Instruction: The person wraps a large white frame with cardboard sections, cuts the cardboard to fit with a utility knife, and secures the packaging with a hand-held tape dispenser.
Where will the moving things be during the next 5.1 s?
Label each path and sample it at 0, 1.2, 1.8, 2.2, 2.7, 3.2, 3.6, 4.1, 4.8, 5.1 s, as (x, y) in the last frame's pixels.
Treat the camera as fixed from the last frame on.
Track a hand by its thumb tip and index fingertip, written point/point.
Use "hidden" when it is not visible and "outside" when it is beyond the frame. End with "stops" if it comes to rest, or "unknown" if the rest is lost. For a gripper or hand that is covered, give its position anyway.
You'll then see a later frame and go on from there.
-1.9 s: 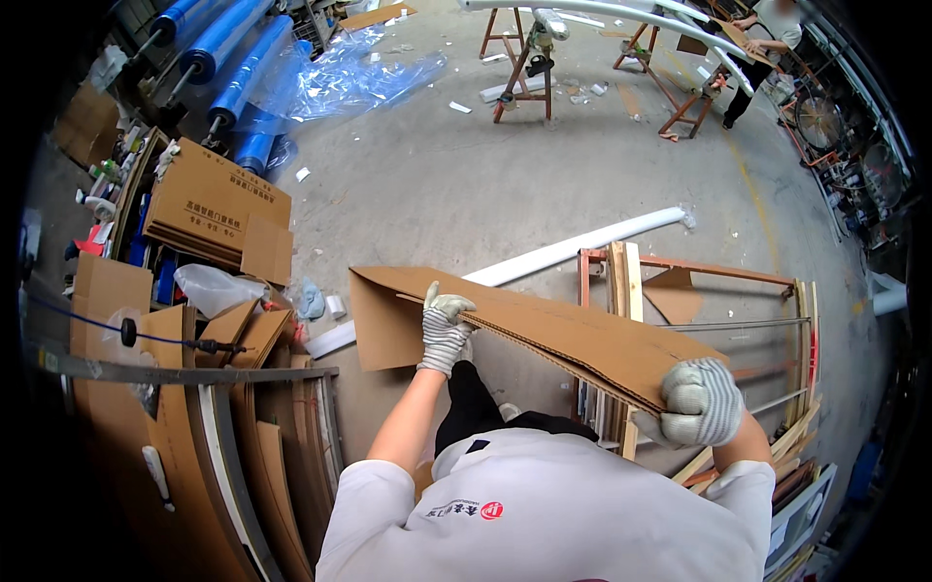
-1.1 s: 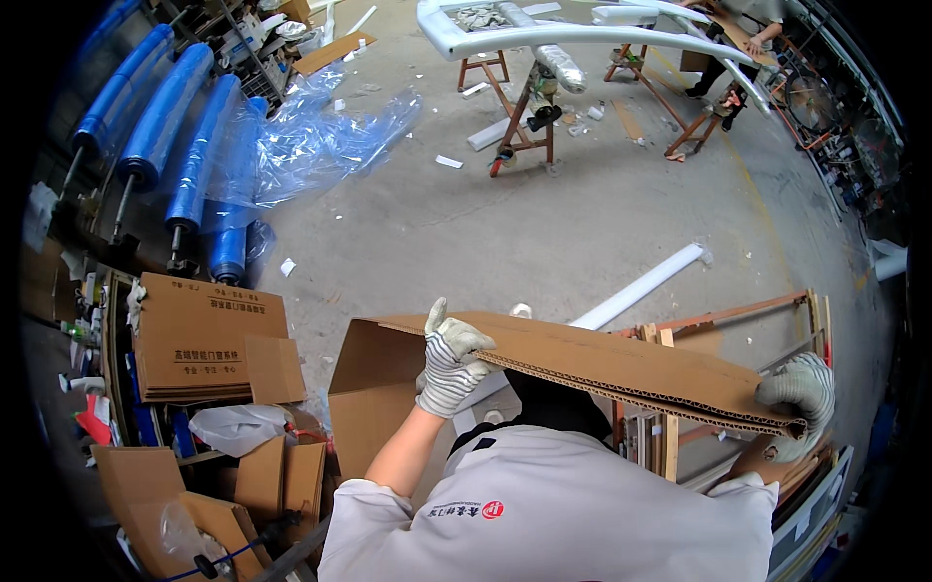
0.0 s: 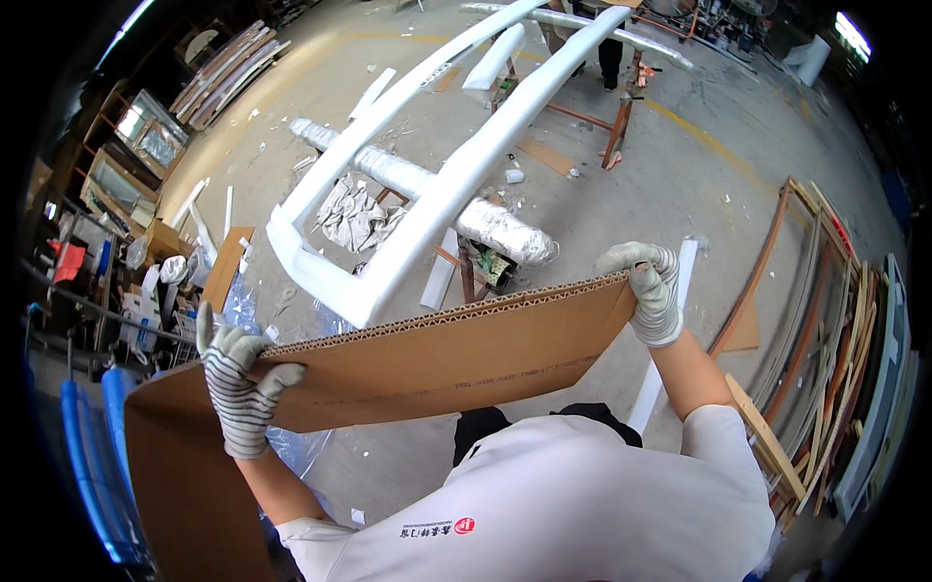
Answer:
narrow printed cardboard sheet: (415, 364) (346, 172) (325, 167) (346, 164) (358, 155) (356, 160) (359, 170) (362, 174) (370, 180) (352, 197)
wide plain cardboard sheet: (408, 332) (349, 158) (331, 155) (355, 136) (375, 115) (371, 122) (381, 133) (379, 133) (387, 140) (364, 183)
green-handled knife: hidden hidden (471, 281) (500, 220) (457, 120) (449, 125) (460, 191) (460, 258) (475, 315) (515, 311)
left hand: (314, 372)/(264, 353) (328, 159)/(320, 112) (336, 177)/(310, 114) (352, 168)/(334, 96) (368, 151)/(356, 85) (364, 157)/(347, 90) (358, 163)/(343, 94) (351, 161)/(338, 94) (340, 157)/(330, 97) (326, 175)/(308, 110)
right hand: (641, 271)/(597, 267) (487, 275)/(483, 285) (467, 275)/(468, 278) (509, 232)/(508, 234) (471, 143)/(470, 130) (463, 147)/(465, 135) (467, 198)/(461, 186) (471, 265)/(471, 257) (484, 325)/(487, 323) (515, 318)/(517, 323)

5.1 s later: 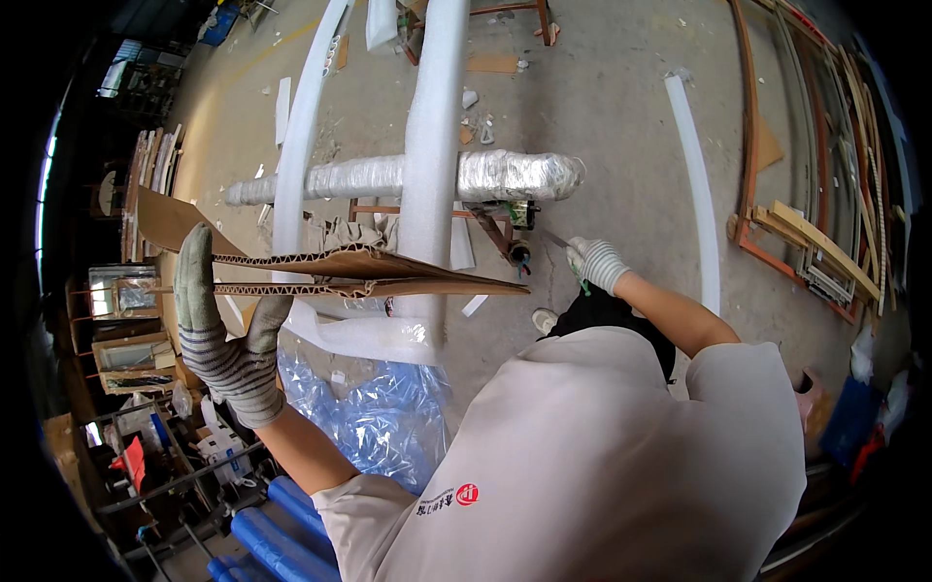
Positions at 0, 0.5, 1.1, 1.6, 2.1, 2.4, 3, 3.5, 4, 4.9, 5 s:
narrow printed cardboard sheet: (342, 290) (310, 289) (294, 286) (289, 274) (294, 276) (302, 263) (320, 281) (350, 223) (370, 335) (277, 476) (302, 448)
wide plain cardboard sheet: (342, 262) (313, 272) (318, 275) (355, 168) (252, 135) (342, 77) (474, 120) (476, 113) (473, 104) (425, 80) (425, 80)
green-handled knife: (562, 243) (486, 217) hidden hidden hidden hidden hidden hidden hidden hidden hidden
left hand: (291, 287)/(205, 235) (301, 292)/(205, 230) (305, 294)/(209, 223) (320, 257)/(215, 181) (330, 207)/(271, 146) (349, 208)/(293, 172) (319, 267)/(254, 227) (294, 154)/(276, 197) (450, 308)/(438, 318) (359, 498)/(318, 491) (341, 460)/(292, 461)
right hand: (567, 252)/(570, 253) (490, 202)/(490, 209) (499, 202)/(508, 202) (486, 243)/(469, 205) (493, 179)/(476, 161) (470, 136)/(451, 126) (710, 103)/(693, 102) (691, 113)/(675, 111) (659, 110)/(673, 109) (396, 448)/(389, 416) (396, 413)/(392, 383)

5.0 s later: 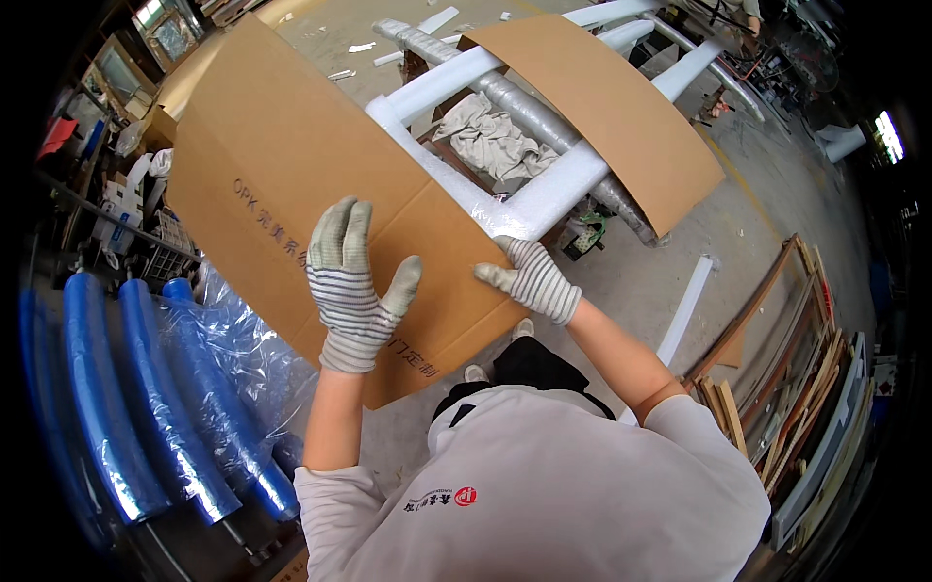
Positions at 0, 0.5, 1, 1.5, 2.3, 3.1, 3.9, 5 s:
narrow printed cardboard sheet: (342, 218) (433, 181) (443, 183) (442, 199) (420, 220) (423, 223) (428, 170) (381, 124)
green-handled knife: hidden hidden hidden hidden hidden hidden (500, 91) (416, 118)
left hand: (410, 259)/(366, 204) (454, 209)/(441, 233) (374, 154)/(396, 162) (376, 157)/(395, 166) (369, 141)/(382, 161) (362, 150)/(377, 174) (405, 165)/(415, 185) (394, 115)/(392, 120)
right hand: (479, 271)/(481, 249) (534, 216)/(545, 213) (538, 217)/(556, 233) (567, 241)/(569, 263) (591, 282)/(589, 290) (581, 225)/(578, 227) (499, 89)/(490, 99) (403, 95)/(402, 115)

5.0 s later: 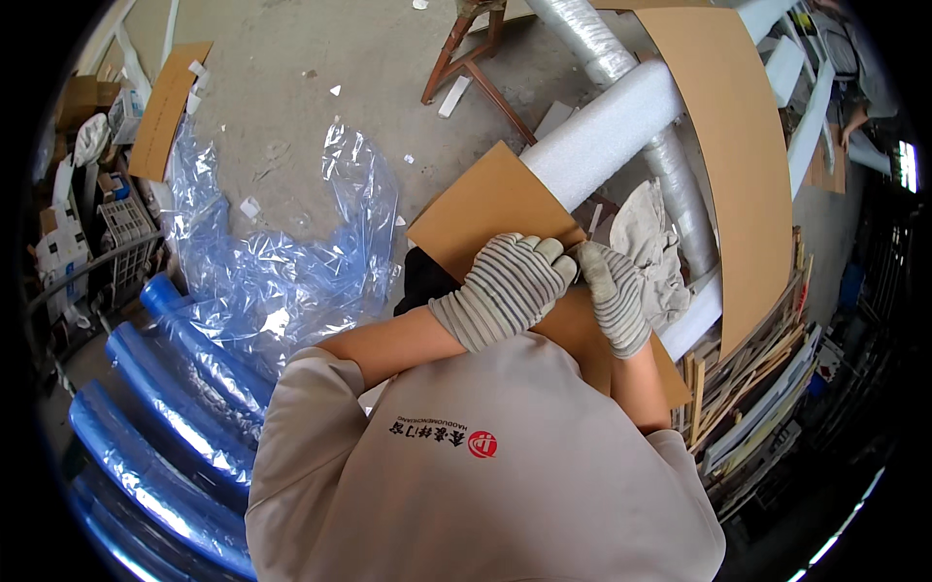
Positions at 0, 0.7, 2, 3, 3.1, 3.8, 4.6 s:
green-handled knife: (580, 253) (554, 132) hidden (608, 233) (631, 252) (634, 279) (634, 279)
left hand: (561, 277)/(552, 272) (482, 170)/(497, 183) (477, 171)/(472, 188) (439, 205)/(486, 208) (443, 203)/(478, 208) (444, 182)/(472, 186) (470, 161)/(504, 180)
right hand: (586, 246)/(569, 268) (566, 144)/(561, 151) (438, 184)/(446, 203) (622, 233)/(621, 246) (643, 260)/(640, 266) (481, 236)/(470, 194) (476, 234)/(480, 192)

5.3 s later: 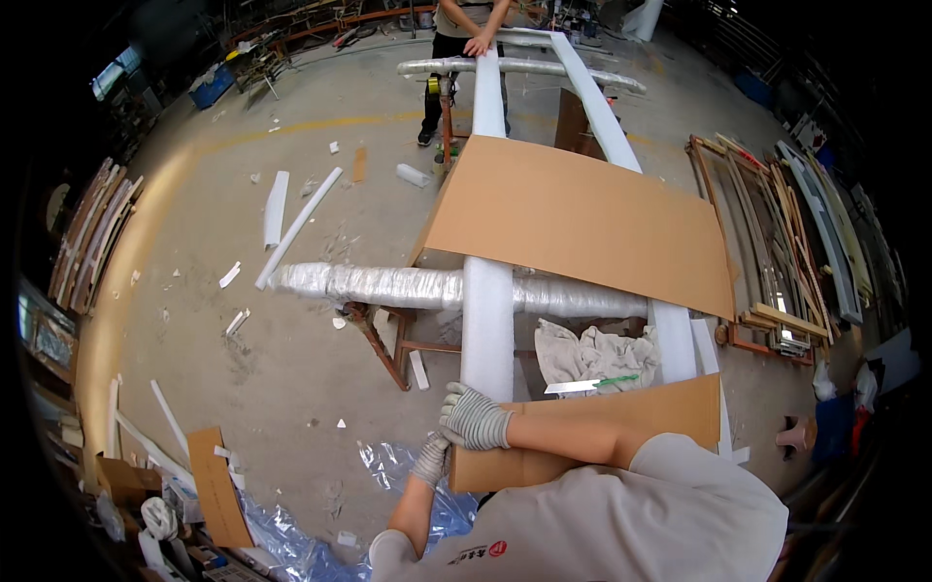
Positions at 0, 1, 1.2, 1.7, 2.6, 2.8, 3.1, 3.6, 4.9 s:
narrow printed cardboard sheet: (582, 434) (597, 432) (607, 429) (547, 488) (588, 437) (575, 444) (570, 433) (579, 435) (580, 440)
black tape dispenser: hidden (680, 328) (680, 328) (694, 322) (734, 303) (575, 398) (617, 308) (581, 307) (478, 429)
left hand: (446, 438)/(456, 421) (462, 413)/(468, 418) (458, 410)/(467, 416) (409, 431)/(403, 442) (468, 405)/(460, 420) (476, 401)/(465, 409) (479, 400)/(474, 408) (480, 414)/(473, 415) (440, 419)/(462, 411)
right hand: (446, 433)/(456, 428) (701, 403)/(710, 400) (699, 392)/(683, 407) (650, 351)/(648, 357) (751, 367)/(759, 312) (631, 367)/(600, 354) (726, 339)/(615, 291) (699, 296)/(579, 289) (487, 438)/(501, 443)

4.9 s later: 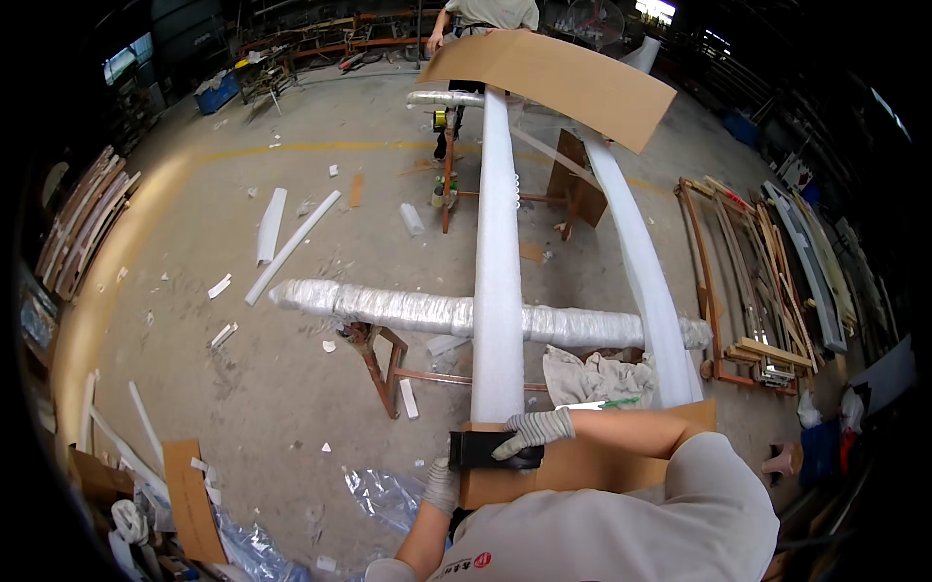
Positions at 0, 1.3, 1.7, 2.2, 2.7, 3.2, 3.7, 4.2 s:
narrow printed cardboard sheet: (582, 463) (583, 464) (585, 468) (560, 469) (557, 464) (551, 469) (573, 465) (583, 465)
black tape dispenser: (492, 450) (489, 445) (490, 444) (477, 440) (461, 440) (455, 440) (506, 441) (562, 433)
left hand: (444, 442)/(465, 436) (441, 442)/(449, 439) (450, 440)/(459, 436) (457, 430)/(467, 434) (480, 432)/(491, 431) (475, 453)/(486, 431) (502, 449)/(490, 437) (547, 477)/(521, 427)
right hand: (498, 460)/(510, 465) (490, 458)/(505, 458) (499, 452)/(516, 454) (503, 441)/(510, 444) (480, 432)/(489, 441) (471, 433)/(482, 444) (526, 431)/(530, 446) (561, 432)/(576, 422)

